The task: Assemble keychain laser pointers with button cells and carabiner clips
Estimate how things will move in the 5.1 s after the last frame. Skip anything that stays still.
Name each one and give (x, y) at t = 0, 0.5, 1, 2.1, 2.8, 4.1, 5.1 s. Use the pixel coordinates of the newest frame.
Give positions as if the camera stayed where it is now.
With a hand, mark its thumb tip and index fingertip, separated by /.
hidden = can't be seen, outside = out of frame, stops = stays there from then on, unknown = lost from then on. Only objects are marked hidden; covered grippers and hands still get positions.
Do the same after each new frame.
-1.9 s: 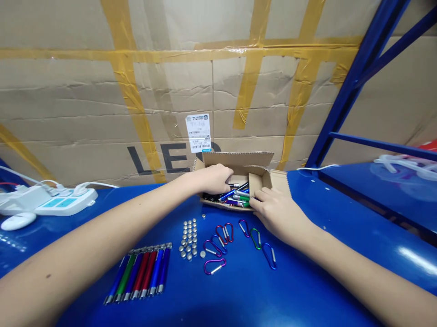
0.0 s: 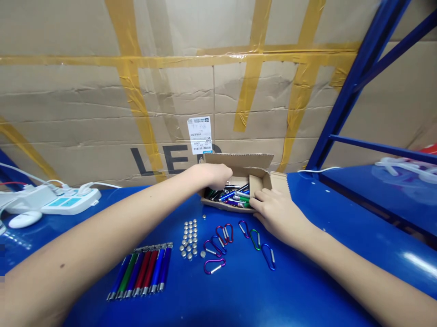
left hand: (220, 186)/(221, 187) (218, 182)/(221, 184) (220, 183)/(221, 183) (218, 191)/(219, 193) (232, 169)/(234, 182) (226, 163)/(223, 163) (213, 193)/(215, 199)

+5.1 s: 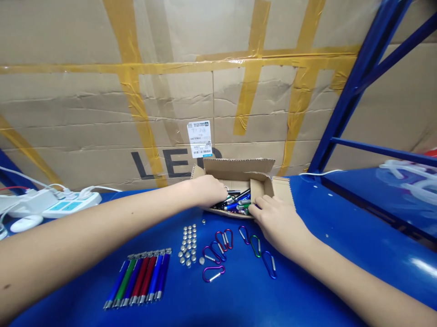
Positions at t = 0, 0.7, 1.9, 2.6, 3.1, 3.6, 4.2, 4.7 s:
left hand: (213, 198)/(214, 203) (229, 173)/(230, 182) (215, 195)/(214, 200) (210, 191)/(211, 191) (216, 194)/(219, 197) (216, 195)/(217, 198) (224, 176)/(217, 177) (233, 166)/(227, 178)

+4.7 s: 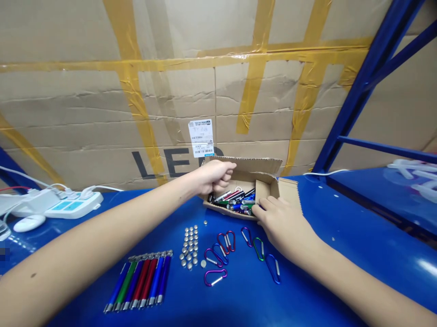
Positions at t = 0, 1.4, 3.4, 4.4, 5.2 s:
small open cardboard box: (243, 190) (243, 189) (243, 189) (273, 203) (273, 206)
left hand: (235, 167)/(229, 179) (217, 198)/(218, 201) unknown
right hand: (264, 214)/(258, 216) (265, 213)/(258, 215) (263, 214)/(259, 210) (280, 204)/(285, 210) (208, 215)/(200, 206)

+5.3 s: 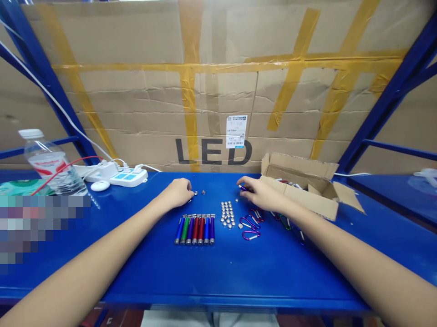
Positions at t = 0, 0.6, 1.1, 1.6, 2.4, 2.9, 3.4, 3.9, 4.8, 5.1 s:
left hand: (192, 192)/(191, 192) (185, 181)/(185, 186) (227, 211)/(226, 215) (224, 217)/(223, 222) (220, 204)/(221, 210) (226, 221)/(224, 225) (223, 220)/(225, 226) (222, 218)/(225, 223) (220, 211)/(221, 209) (223, 211)/(221, 208)
right hand: (243, 192)/(237, 185) (249, 191)/(245, 195) (246, 216)/(241, 222) (247, 219)/(240, 225) (235, 215)/(230, 221) (246, 222)/(245, 226) (242, 230)/(240, 234) (237, 225)/(237, 228) (249, 219)/(246, 224) (250, 218)/(249, 223)

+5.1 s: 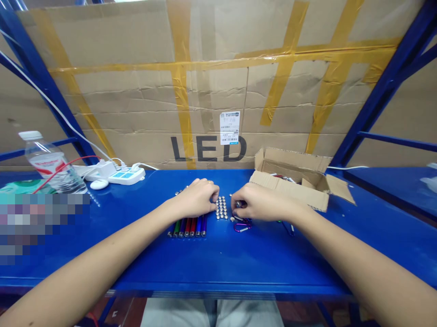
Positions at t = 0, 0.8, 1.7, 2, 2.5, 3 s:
silver button cell: (232, 219) hidden hidden (219, 190) stops
left hand: (215, 205)/(213, 202) (217, 191)/(227, 195) (231, 212)/(230, 212) (216, 189)/(217, 189) (218, 189)/(218, 190) (220, 189)/(220, 191)
right hand: (240, 211)/(238, 216) (241, 215)/(237, 219) (245, 193)/(246, 196) (238, 192)/(238, 194) (240, 192)/(236, 195) (246, 194)/(230, 196)

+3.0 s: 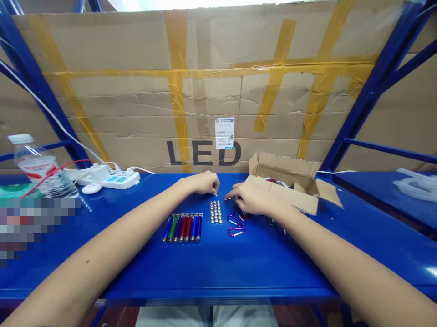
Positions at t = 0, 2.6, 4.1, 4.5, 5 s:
left hand: (214, 193)/(215, 195) (240, 200)/(237, 203) (218, 181)/(218, 182) (222, 185)/(227, 186) (215, 194)/(218, 196)
right hand: (240, 198)/(224, 201) (233, 193)/(227, 190) (224, 189)/(225, 182) (224, 192)/(223, 186) (228, 191)/(227, 190)

